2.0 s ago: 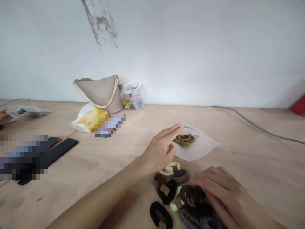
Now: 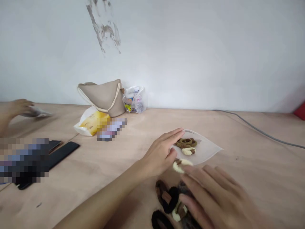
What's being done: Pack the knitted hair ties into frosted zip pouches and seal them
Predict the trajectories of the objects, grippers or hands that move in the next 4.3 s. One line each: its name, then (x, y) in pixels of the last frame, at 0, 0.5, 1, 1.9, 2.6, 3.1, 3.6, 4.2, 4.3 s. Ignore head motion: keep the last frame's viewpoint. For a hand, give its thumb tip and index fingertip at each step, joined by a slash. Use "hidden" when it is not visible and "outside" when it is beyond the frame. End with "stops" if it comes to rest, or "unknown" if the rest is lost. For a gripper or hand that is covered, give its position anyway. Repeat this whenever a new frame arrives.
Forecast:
cream knitted hair tie: (183, 166) (198, 143) stops
cream knitted hair tie: (179, 212) (179, 200) (175, 203) (193, 146) stops
brown knitted hair tie: hidden hidden hidden (213, 194) (222, 176) (187, 153) stops
brown knitted hair tie: hidden hidden hidden hidden outside outside (204, 180) (192, 143) (192, 143)
brown knitted hair tie: (194, 202) (194, 202) (194, 202) (194, 202) (194, 202) (194, 202) (194, 202) (186, 198) (186, 198)
right hand: (190, 191)/(181, 176) (177, 210)/(179, 221) (177, 205)/(177, 217) outside/(206, 203) (225, 199)/(213, 176) outside unknown

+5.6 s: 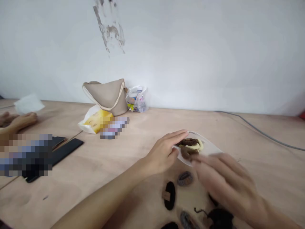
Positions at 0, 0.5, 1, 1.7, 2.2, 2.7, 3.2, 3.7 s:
black knitted hair tie: (170, 226) (170, 226) (170, 226) (170, 226) (170, 226) (170, 226) (170, 226) (184, 197)
black knitted hair tie: (220, 218) (220, 218) hidden hidden (193, 151) stops
black knitted hair tie: (221, 202) (221, 202) (221, 202) (221, 202) (221, 202) (219, 195) (204, 145) (204, 145)

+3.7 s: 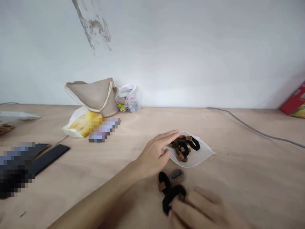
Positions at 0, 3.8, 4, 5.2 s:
grey knitted hair tie: hidden (185, 185) (181, 146) hidden
grey knitted hair tie: (218, 222) (218, 222) (213, 207) (192, 143)
left hand: (166, 150)/(184, 134) (165, 149)/(184, 135) (165, 151)/(185, 135) (171, 161)/(177, 133)
right hand: (183, 202)/(173, 208) (200, 191)/(193, 200) (198, 163)/(189, 164) (211, 156)/(203, 155)

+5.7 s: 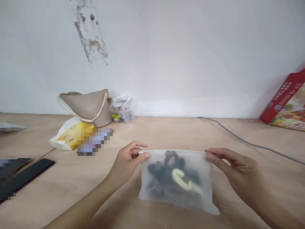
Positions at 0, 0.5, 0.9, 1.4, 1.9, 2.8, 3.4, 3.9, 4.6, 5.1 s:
frosted zip pouch: (177, 180) (172, 168) (181, 168) (169, 181) (171, 184) (176, 195) (172, 188) (179, 187) (179, 169) (184, 180)
left hand: (150, 154)/(149, 150) (142, 156)/(144, 161) (139, 165)/(144, 169) (131, 190)/(137, 176) (184, 210)/(176, 164) (158, 212)/(153, 164) (213, 219)/(205, 228) (143, 183)/(143, 185) (148, 162)/(149, 170) (148, 172)/(151, 176)
right hand: (210, 157)/(208, 155) (211, 160)/(209, 157) (148, 168)/(138, 164) (220, 201)/(207, 180) (168, 210)/(170, 170) (212, 204)/(208, 174) (214, 198)/(209, 190) (211, 186)/(207, 185) (208, 176)/(206, 180) (214, 184)/(208, 181)

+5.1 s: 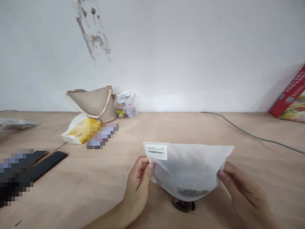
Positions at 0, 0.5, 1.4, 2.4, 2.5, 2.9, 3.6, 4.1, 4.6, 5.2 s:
frosted zip pouch: (187, 170) (181, 139) (184, 136) (181, 146) (179, 145) (188, 142) (180, 145) (182, 148) (182, 149) (185, 150)
left hand: (153, 162)/(156, 166) (156, 135)/(155, 138) (165, 134)/(162, 140) (174, 162)/(176, 157) (171, 158)/(175, 159) (177, 144)/(181, 146) (169, 131)/(169, 132) (163, 147)/(175, 144) (164, 150)/(178, 144) (164, 153)/(180, 143)
right hand: (216, 173)/(211, 171) (210, 142)/(205, 147) (185, 144)/(176, 148) (202, 165)/(193, 165) (204, 167)/(191, 163) (200, 159)/(187, 152) (191, 166)/(183, 165) (191, 167)/(181, 165) (218, 179)/(205, 171) (225, 192)/(206, 187)

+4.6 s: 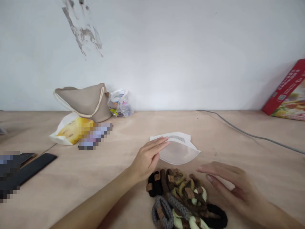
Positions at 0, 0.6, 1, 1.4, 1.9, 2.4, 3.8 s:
brown knitted hair tie: (190, 196) (190, 196) (189, 189) (180, 158) (177, 149) stops
right hand: (211, 179)/(198, 172) (217, 192)/(198, 188) (212, 199)/(195, 198) (197, 178)/(183, 162) (201, 187)/(191, 178) (208, 172)/(198, 171) (169, 181)/(164, 184)

